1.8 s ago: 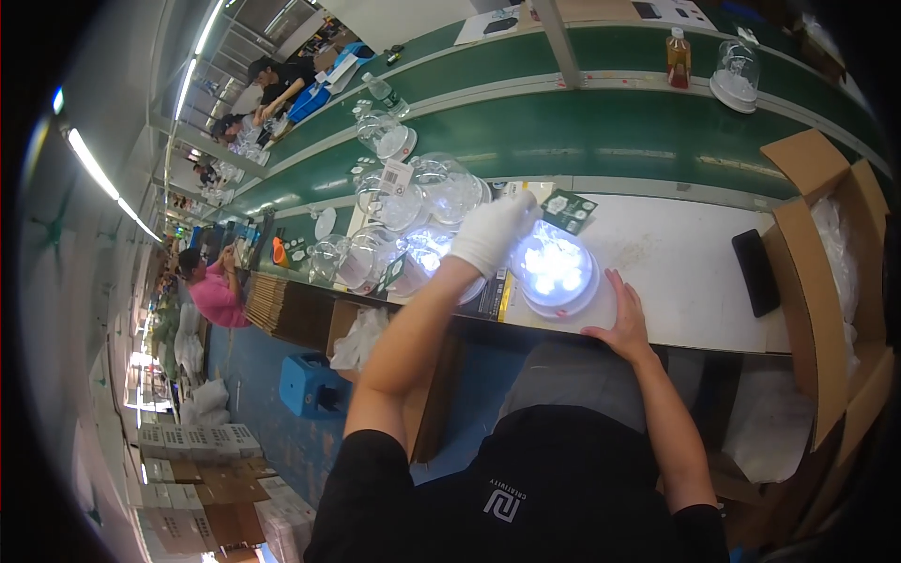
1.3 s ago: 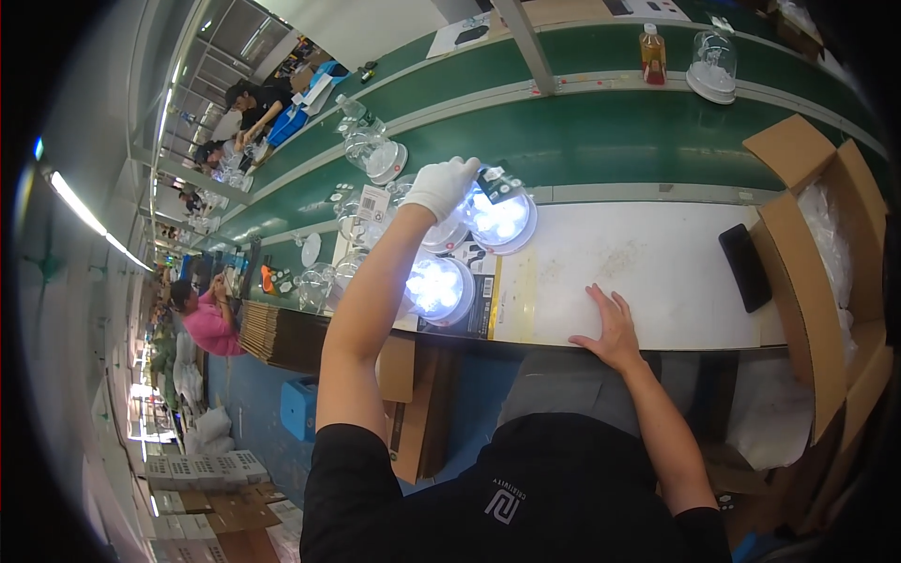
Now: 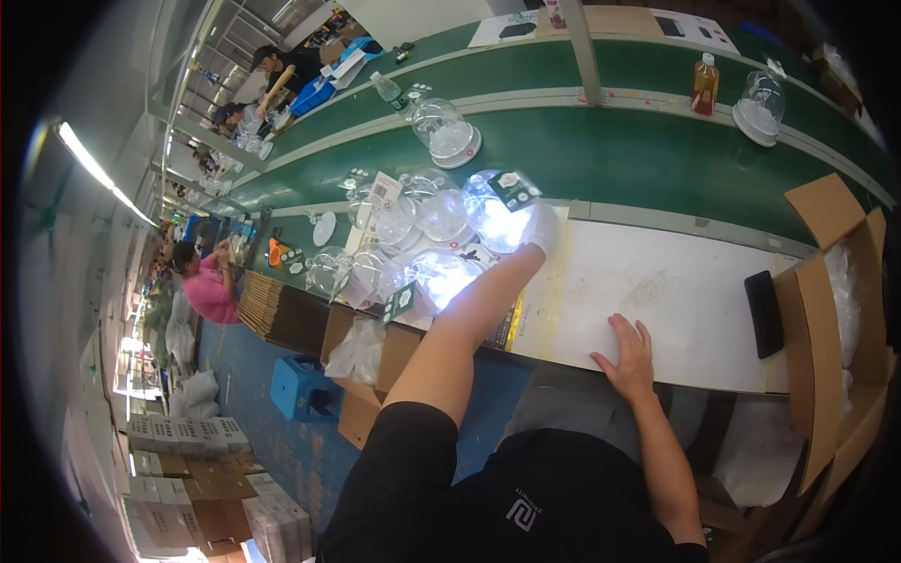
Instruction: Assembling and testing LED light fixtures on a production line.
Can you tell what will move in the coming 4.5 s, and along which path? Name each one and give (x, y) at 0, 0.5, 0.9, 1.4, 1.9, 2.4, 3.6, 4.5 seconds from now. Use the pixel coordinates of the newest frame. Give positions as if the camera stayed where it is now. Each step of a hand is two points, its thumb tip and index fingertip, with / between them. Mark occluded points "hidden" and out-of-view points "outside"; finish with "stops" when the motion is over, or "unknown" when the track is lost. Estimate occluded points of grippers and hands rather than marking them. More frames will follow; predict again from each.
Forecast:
clear dome LED lamp: (500, 211) (461, 213) (475, 218) stops
clear dome LED lamp: (446, 134) (446, 134) (446, 134) (529, 107) (627, 83) (652, 325) (611, 322) (613, 318)
left hand: (551, 220)/(547, 213) (518, 216)/(512, 204) (517, 109)/(513, 87) (483, 93)/(469, 89) (532, 100)/(521, 90) (620, 275)/(613, 268) (595, 343)/(559, 286) (604, 354)/(627, 339)
right hand: (598, 354)/(618, 317) (598, 352)/(616, 319) (612, 345)/(611, 323) (614, 351)/(608, 330) (605, 349)/(615, 324) (604, 362)/(659, 305) (594, 362)/(645, 303) (592, 361)/(641, 302)

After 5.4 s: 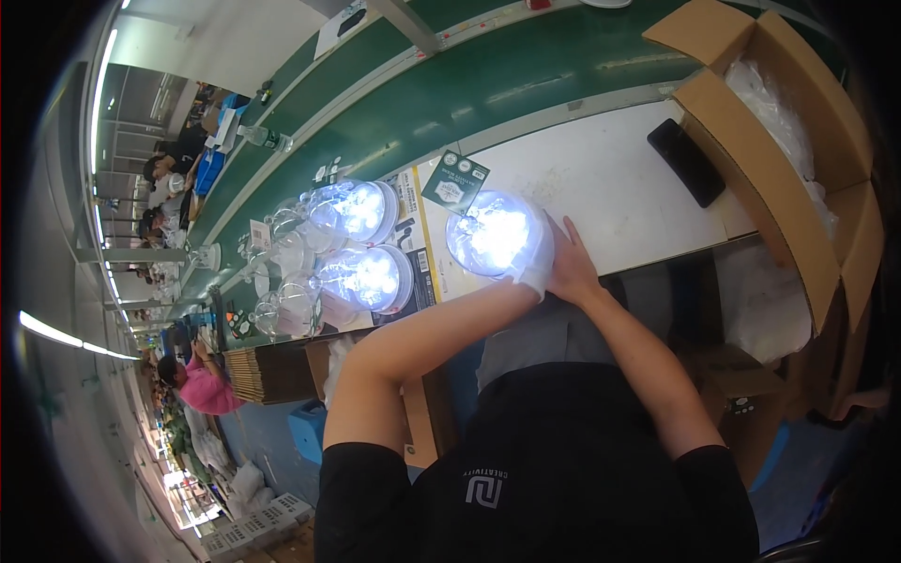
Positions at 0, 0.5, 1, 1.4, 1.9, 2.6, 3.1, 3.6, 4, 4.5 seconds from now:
clear dome LED lamp: (494, 235) (501, 233) (513, 233) (448, 252) (433, 260) (490, 240) (501, 239) (487, 236) (436, 181) (435, 180)
left hand: (540, 238)/(529, 213) (511, 285)/(531, 257) (492, 202)/(483, 188) (375, 260)/(377, 232) (361, 272)/(361, 244) (461, 184)/(454, 164) (491, 207)/(472, 190) (460, 181)/(444, 195) (412, 144)/(398, 150) (422, 140)/(411, 136)
right hand: (527, 273)/(539, 215) (529, 281)/(548, 210) (533, 281)/(553, 209) (483, 312)/(495, 248) (486, 337)/(506, 255) (522, 270)/(543, 232) (535, 269)/(559, 221) (543, 251)/(555, 218) (544, 249)/(546, 224) (544, 252)/(540, 234)

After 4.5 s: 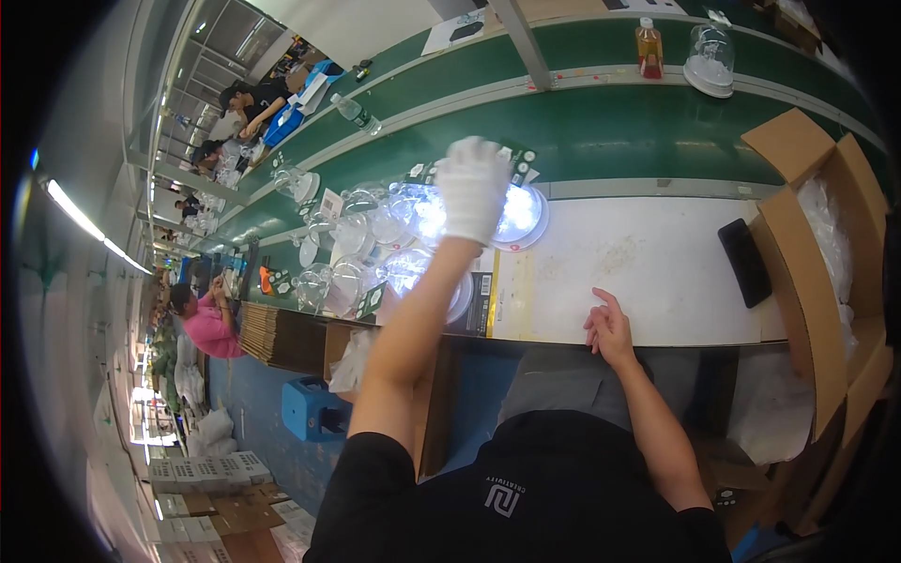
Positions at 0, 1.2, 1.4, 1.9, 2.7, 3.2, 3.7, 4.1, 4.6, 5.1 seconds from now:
clear dome LED lamp: (515, 214) (461, 201) (447, 210) (457, 210) stops
clear dome LED lamp: (346, 228) (346, 228) (346, 228) (346, 228) (346, 228) (297, 212) (306, 226) (309, 238) (305, 234) (311, 239)
left hand: (514, 171)/(504, 164) (515, 216)/(516, 195) (497, 220)/(497, 201) (439, 178)/(444, 168) (338, 179)/(333, 184) (326, 197)/(325, 203) (323, 204)/(316, 209) (325, 239)/(318, 209) (329, 222)/(317, 207) (442, 224)/(475, 209)
right hand: (594, 309)/(593, 291) (602, 309)/(594, 301) (595, 308)/(587, 301) (595, 310)/(589, 304) (608, 328)/(604, 326) (606, 326)/(601, 324) (602, 322)/(597, 322) (594, 320)/(591, 321) (593, 318)/(590, 319) (537, 352)/(543, 331)

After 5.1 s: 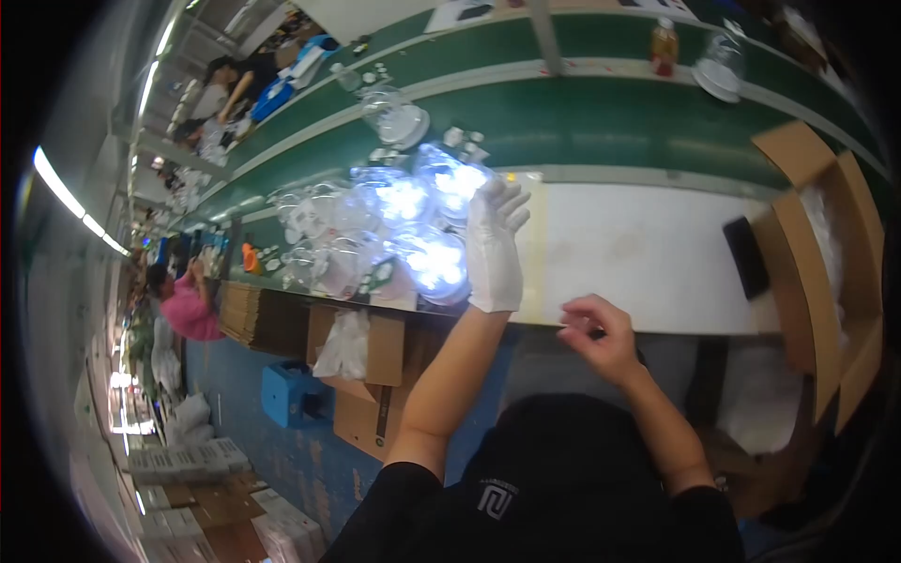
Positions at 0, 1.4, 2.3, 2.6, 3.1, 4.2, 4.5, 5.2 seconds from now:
clear dome LED lamp: (396, 117) (396, 117) (396, 117) (396, 117) (520, 98) (597, 272) stops
left hand: (471, 193)/(500, 182) (539, 264)/(549, 263) (561, 225)/(548, 214) (523, 87)/(510, 69) (500, 65)/(490, 54) (596, 243)/(575, 228) (590, 262)/(561, 223) (601, 288)/(622, 260)
right hand: (560, 332)/(565, 311) (585, 310)/(574, 324) (565, 321)/(585, 324) (596, 292)/(603, 293) (596, 296)/(603, 303) (580, 321)/(635, 260) (581, 322)/(631, 260) (572, 317)/(619, 256)

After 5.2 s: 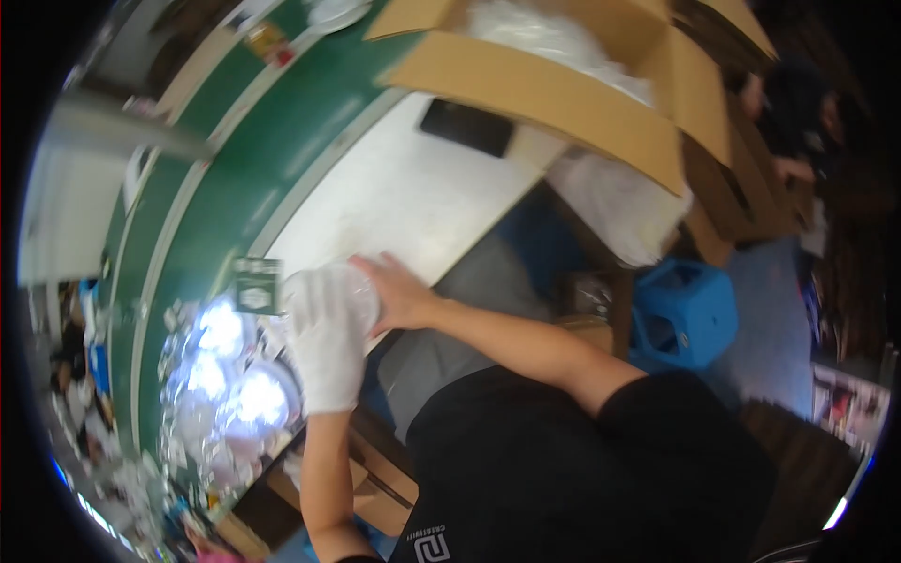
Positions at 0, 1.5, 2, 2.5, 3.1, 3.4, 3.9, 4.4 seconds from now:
clear dome LED lamp: (338, 303) (320, 306) (328, 300) (321, 304) (292, 328) (291, 379) (289, 354) (318, 311)
left hand: (346, 313)/(335, 278) (328, 300)/(292, 265) (317, 323)/(294, 308) (332, 297)/(285, 282) (242, 358)/(242, 340) (271, 413)/(264, 382) (250, 404)/(241, 375) (273, 328)/(264, 317)
right hand: (371, 337)/(353, 257) (385, 328)/(365, 251) (377, 328)/(364, 260) (380, 330)/(365, 257) (363, 322)/(353, 282) (352, 397)/(322, 368) (366, 362)/(350, 317) (377, 280)/(373, 282)

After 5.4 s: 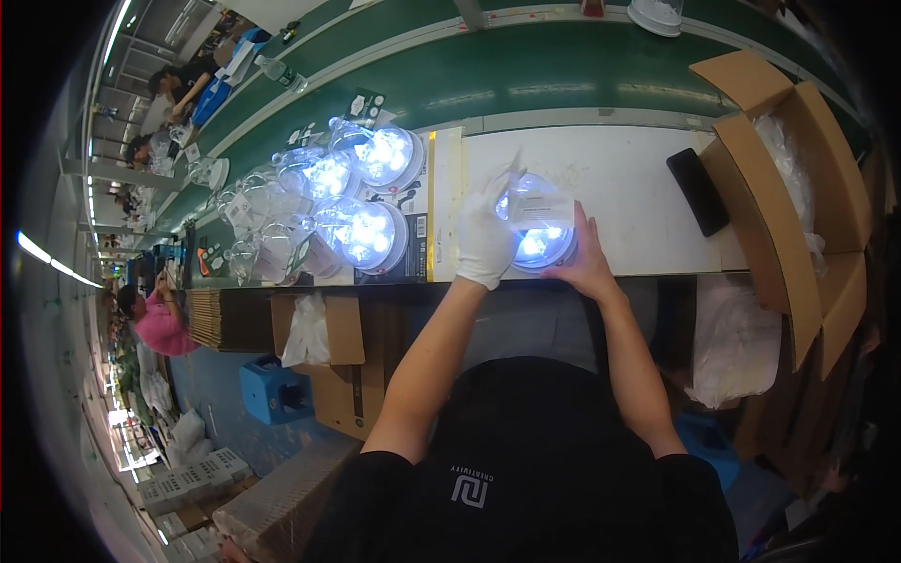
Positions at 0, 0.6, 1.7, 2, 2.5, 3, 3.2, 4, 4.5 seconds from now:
clear dome LED lamp: (534, 225) (532, 215) (546, 213) (553, 212) (564, 217) (571, 217) (570, 217) (563, 217) (536, 215)
clear dome LED lamp: (248, 259) (248, 259) (248, 259) (248, 259) (241, 258) (222, 246) stops
left hand: (524, 213)/(520, 185) (549, 276)/(568, 260) (354, 303)/(335, 305) (304, 272)/(281, 289) (310, 261)/(295, 265) (293, 275)/(282, 275) (343, 267)/(311, 274) (324, 235)/(298, 271) (413, 252)/(358, 267)
right hand: (539, 272)/(574, 198) (541, 268)/(561, 219) (549, 260)/(587, 200) (552, 259)/(588, 208) (559, 264)/(596, 217) (551, 263)/(589, 214) (561, 265)/(600, 214) (556, 264)/(596, 217) (538, 263)/(580, 208)

